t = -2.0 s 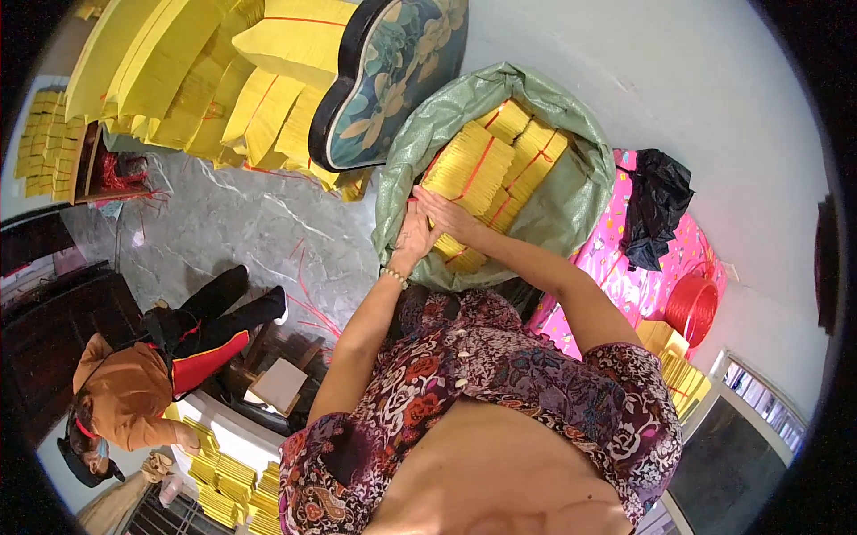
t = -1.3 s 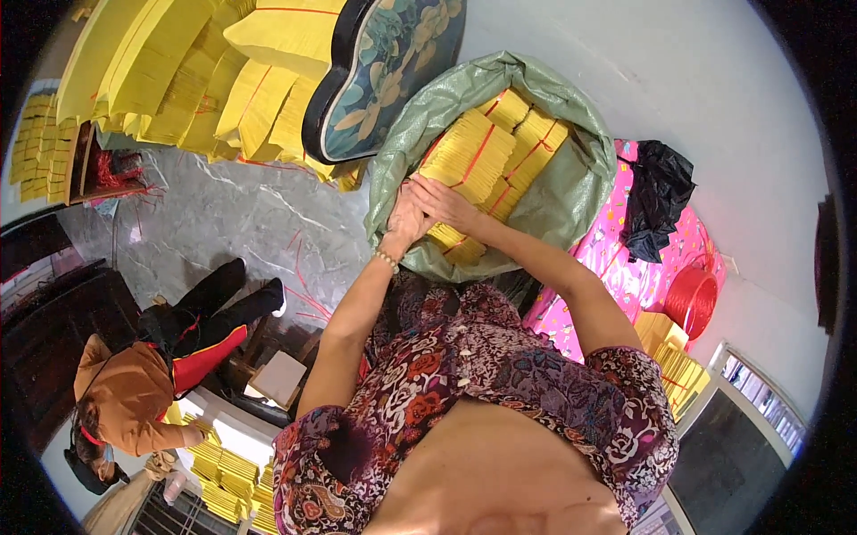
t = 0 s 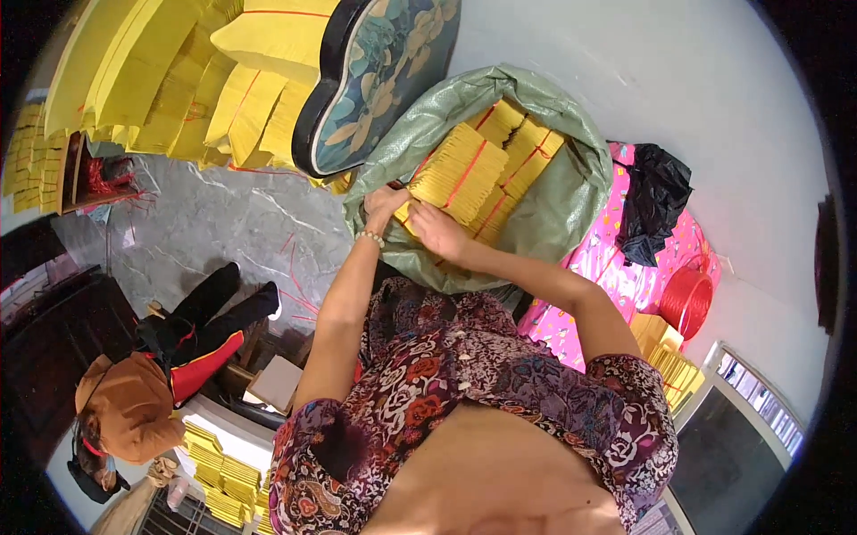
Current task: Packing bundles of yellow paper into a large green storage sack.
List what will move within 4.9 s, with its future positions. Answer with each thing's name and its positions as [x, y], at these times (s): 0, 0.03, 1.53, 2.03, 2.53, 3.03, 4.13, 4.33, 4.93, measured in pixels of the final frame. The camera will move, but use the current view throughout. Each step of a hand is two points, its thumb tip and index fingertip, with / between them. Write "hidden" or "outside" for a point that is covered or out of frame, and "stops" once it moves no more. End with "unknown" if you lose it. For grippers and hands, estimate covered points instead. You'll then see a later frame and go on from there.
yellow paper bundle tied with red string: [457, 174] [454, 175] [438, 186] [442, 192] [445, 171] [449, 175] [447, 167] [450, 166] [455, 170]
left hand: [410, 191]/[388, 190] [411, 190]/[386, 192] [433, 140]/[434, 154] [432, 146]/[437, 161] [401, 152]/[408, 157] [404, 223]/[399, 193] [418, 214]/[408, 190] [418, 213]/[411, 190] [418, 209]/[415, 193]
right hand: [421, 233]/[411, 220] [419, 243]/[408, 232] [448, 173]/[464, 156] [469, 177]/[475, 170] [464, 180]/[477, 162] [424, 232]/[412, 210] unknown

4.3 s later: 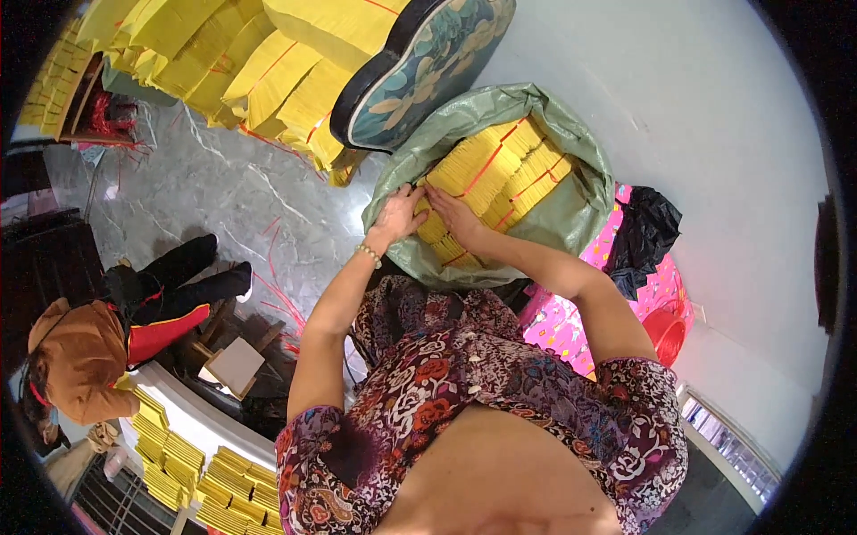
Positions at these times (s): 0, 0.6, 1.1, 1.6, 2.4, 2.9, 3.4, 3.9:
yellow paper bundle tied with red string: [470, 173] [471, 178] [471, 182] [462, 186] [476, 191] [482, 187] [483, 188] [477, 193]
left hand: [425, 214]/[422, 190] [425, 211]/[422, 196] [432, 221]/[419, 192] [423, 212]/[406, 194] [470, 172]/[460, 146] [488, 153]/[471, 133] [494, 200]/[483, 169] [480, 210]/[478, 167]
right hand: [449, 223]/[429, 201] [447, 232]/[429, 211] [442, 219]/[458, 170] [438, 220]/[444, 167] [483, 181]/[486, 173] [495, 165]/[503, 149] [481, 166]/[487, 135] [482, 163]/[486, 133]

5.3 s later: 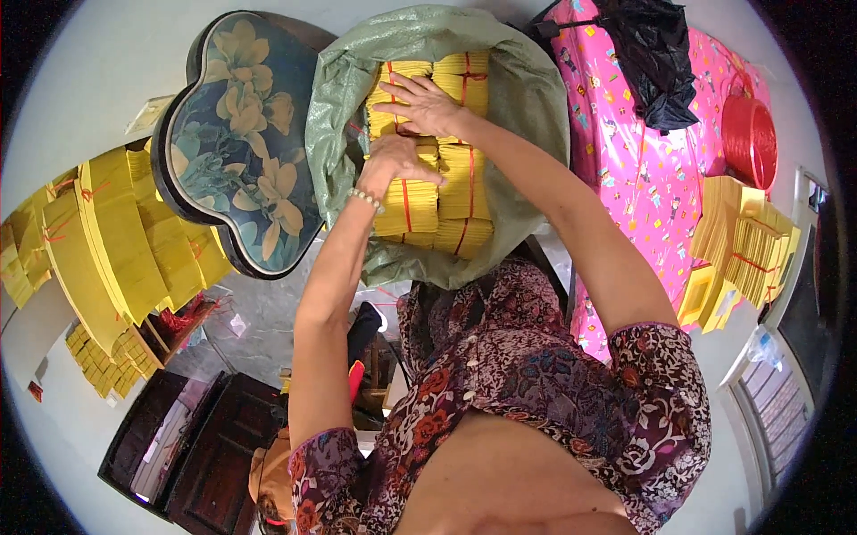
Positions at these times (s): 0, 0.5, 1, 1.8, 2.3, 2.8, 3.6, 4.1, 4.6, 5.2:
yellow paper bundle tied with red string: [404, 191] [405, 193] [404, 195] [408, 193] [409, 193] [398, 199] [411, 178] [423, 171] [430, 165] [435, 164]
left hand: [442, 184]/[408, 153] [450, 176]/[423, 141] [438, 183]/[415, 157] [442, 180]/[427, 160] [441, 177]/[427, 156] [456, 167]/[436, 149] [413, 216]/[399, 198] [411, 196]/[381, 189] [417, 198]/[386, 191] [414, 206]/[386, 194]
right hand: [404, 128]/[377, 109] [402, 129]/[376, 109] [401, 133]/[376, 113] [401, 135]/[376, 113] [401, 133]/[377, 112] [416, 127]/[389, 109] [409, 219]/[374, 188] [391, 201]/[389, 180] [399, 200]/[397, 182] [403, 183]/[412, 170]

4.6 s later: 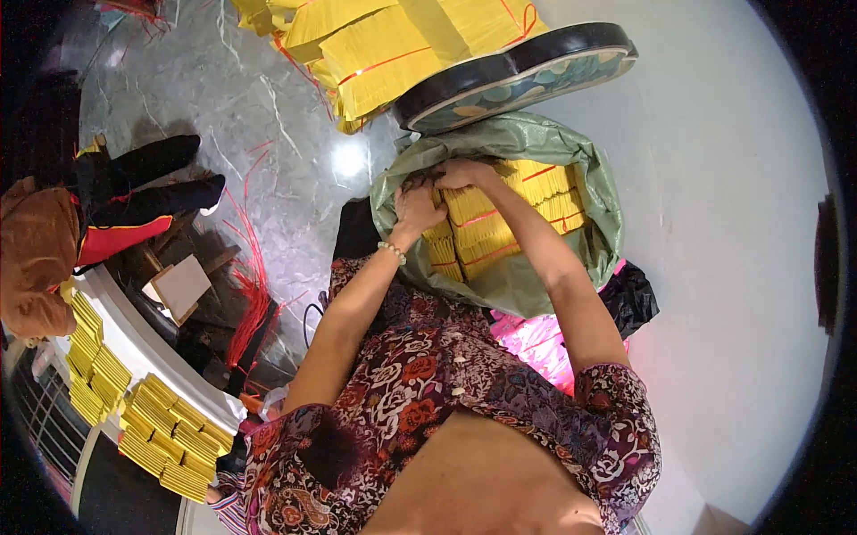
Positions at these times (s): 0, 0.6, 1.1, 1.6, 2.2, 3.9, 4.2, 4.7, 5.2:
yellow paper bundle tied with red string: [477, 206] [478, 209] [480, 207] [470, 205] [472, 202] [456, 199] [450, 198] stops
left hand: [442, 206]/[431, 173] [439, 208]/[431, 175] [459, 230]/[436, 179] [458, 219]/[444, 178] [458, 220]/[448, 181] [499, 210]/[501, 192] [496, 203]/[494, 190] [501, 204]/[499, 177] [479, 222]/[482, 175]
right hand: [431, 189]/[433, 175] [438, 183]/[444, 183] [506, 180]/[512, 174] [497, 177]/[505, 181] [496, 182]/[501, 182] [491, 165]/[494, 143] [488, 161]/[492, 138] [490, 159]/[492, 131] [488, 159]/[488, 141]

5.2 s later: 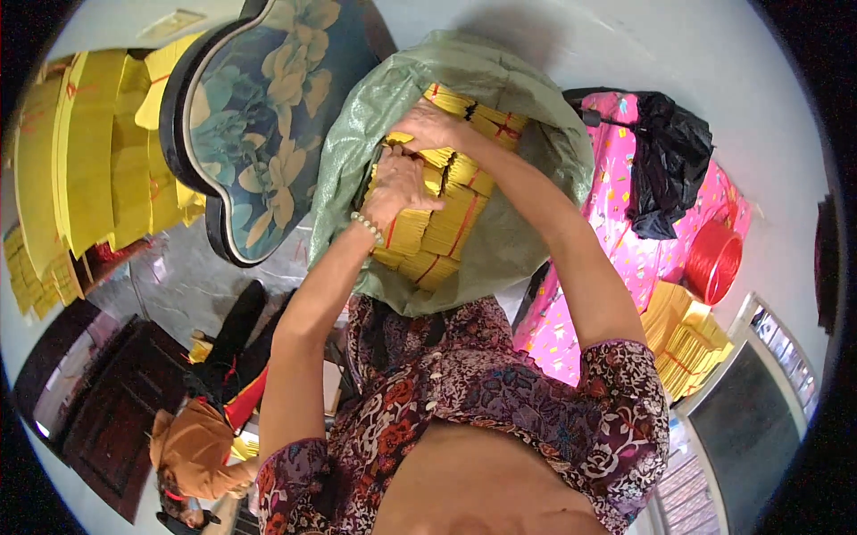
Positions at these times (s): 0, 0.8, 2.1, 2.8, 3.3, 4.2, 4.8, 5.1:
left hand: [441, 208]/[417, 163] [441, 207]/[420, 179] [462, 209]/[434, 188] [467, 200]/[431, 175] [442, 205]/[419, 152] [375, 237]/[356, 212] [388, 217]/[377, 203] [382, 218]/[379, 202]
right hand: [407, 145]/[393, 133] [399, 146]/[384, 123] [400, 147]/[388, 127] [400, 148]/[383, 124] [416, 151]/[400, 130] [402, 182]/[390, 154] [399, 220]/[377, 201] [398, 221]/[375, 200]

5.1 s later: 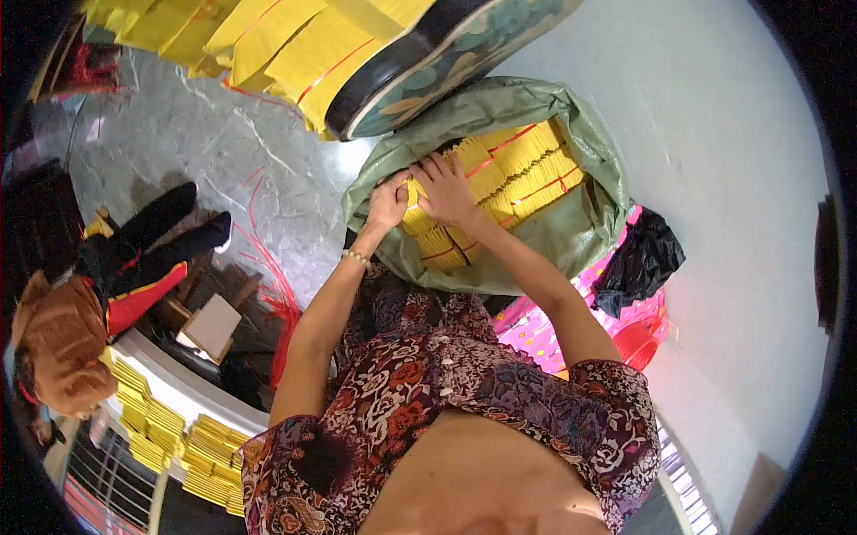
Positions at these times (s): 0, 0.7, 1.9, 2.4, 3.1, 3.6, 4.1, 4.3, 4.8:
left hand: [405, 185]/[409, 169] [466, 145]/[459, 144] [478, 174]/[458, 161] [480, 180]/[465, 158] [479, 182]/[463, 167] [488, 182]/[462, 168] [489, 175]/[481, 126] [487, 187]/[479, 136] [473, 144]/[458, 128]
right hand: [420, 196]/[415, 166] [467, 145]/[467, 119] [469, 138]/[469, 117] [469, 132]/[471, 114] [469, 131]/[470, 113] [469, 141]/[470, 122] [471, 146]/[470, 128] [475, 151]/[477, 135] [508, 161]/[513, 147]

